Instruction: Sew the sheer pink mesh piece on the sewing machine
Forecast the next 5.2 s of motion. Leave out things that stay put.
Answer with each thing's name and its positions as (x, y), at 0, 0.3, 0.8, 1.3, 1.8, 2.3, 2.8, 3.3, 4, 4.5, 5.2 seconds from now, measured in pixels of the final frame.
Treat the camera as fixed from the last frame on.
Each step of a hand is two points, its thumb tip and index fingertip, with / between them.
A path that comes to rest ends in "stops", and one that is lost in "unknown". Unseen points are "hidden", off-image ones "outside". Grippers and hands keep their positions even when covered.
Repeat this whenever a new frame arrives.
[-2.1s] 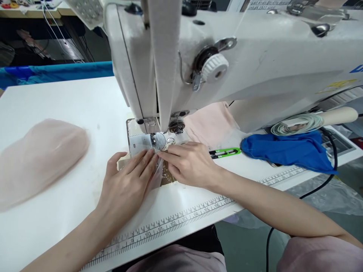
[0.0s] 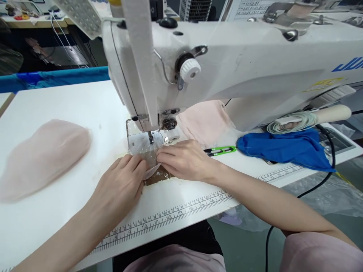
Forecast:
sheer pink mesh piece: (149, 160) (150, 151) (151, 155) (153, 158) (152, 155) (147, 148) (147, 146) (145, 144) (145, 146) (144, 162) (155, 154)
left hand: (135, 175)/(143, 179) (142, 146)/(150, 149) (152, 158)/(152, 162) (149, 170)/(157, 162) (148, 162)/(155, 153) (148, 157)/(156, 147) (145, 161)/(156, 151) (146, 157)/(155, 148) (153, 168)/(148, 141) (131, 152)/(147, 143) (139, 160)/(155, 148)
right hand: (165, 157)/(163, 161) (163, 145)/(160, 146) (165, 149)/(163, 153) (166, 157)/(166, 164) (165, 152)/(161, 158) (163, 146)/(157, 146) (167, 149)/(157, 147) (166, 147)/(157, 144) (168, 144)/(160, 145) (158, 161)/(151, 163) (161, 151)/(161, 143)

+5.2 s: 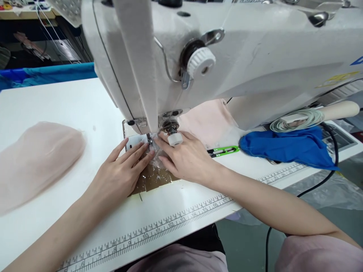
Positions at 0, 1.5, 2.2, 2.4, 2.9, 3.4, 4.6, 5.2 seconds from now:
sheer pink mesh piece: (154, 157) (152, 153) (153, 151) (153, 151) (151, 149) (149, 146) (147, 144) (147, 144)
left hand: (137, 165)/(154, 151) (142, 165)/(152, 151) (143, 166)/(154, 153) (144, 166)/(153, 152) (145, 165)/(152, 152) (144, 163)/(150, 150) (143, 157)/(149, 143) (142, 158)/(145, 144)
right hand: (161, 154)/(160, 145) (161, 156)/(158, 160) (163, 154)/(162, 162) (163, 154)/(161, 161) (160, 155)/(159, 157) (157, 162)/(156, 159) (155, 156)/(153, 147) (162, 150)/(159, 147)

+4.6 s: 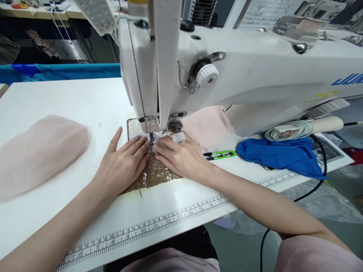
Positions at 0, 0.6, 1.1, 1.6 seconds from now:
sheer pink mesh piece: (151, 142) (150, 142) (142, 189) (114, 250)
left hand: (147, 154)/(153, 141) (146, 155)/(149, 142) (132, 169)/(129, 176) unknown
right hand: (158, 154)/(156, 146) (164, 148)/(162, 146) (163, 190)/(150, 170) (99, 222)/(80, 220)

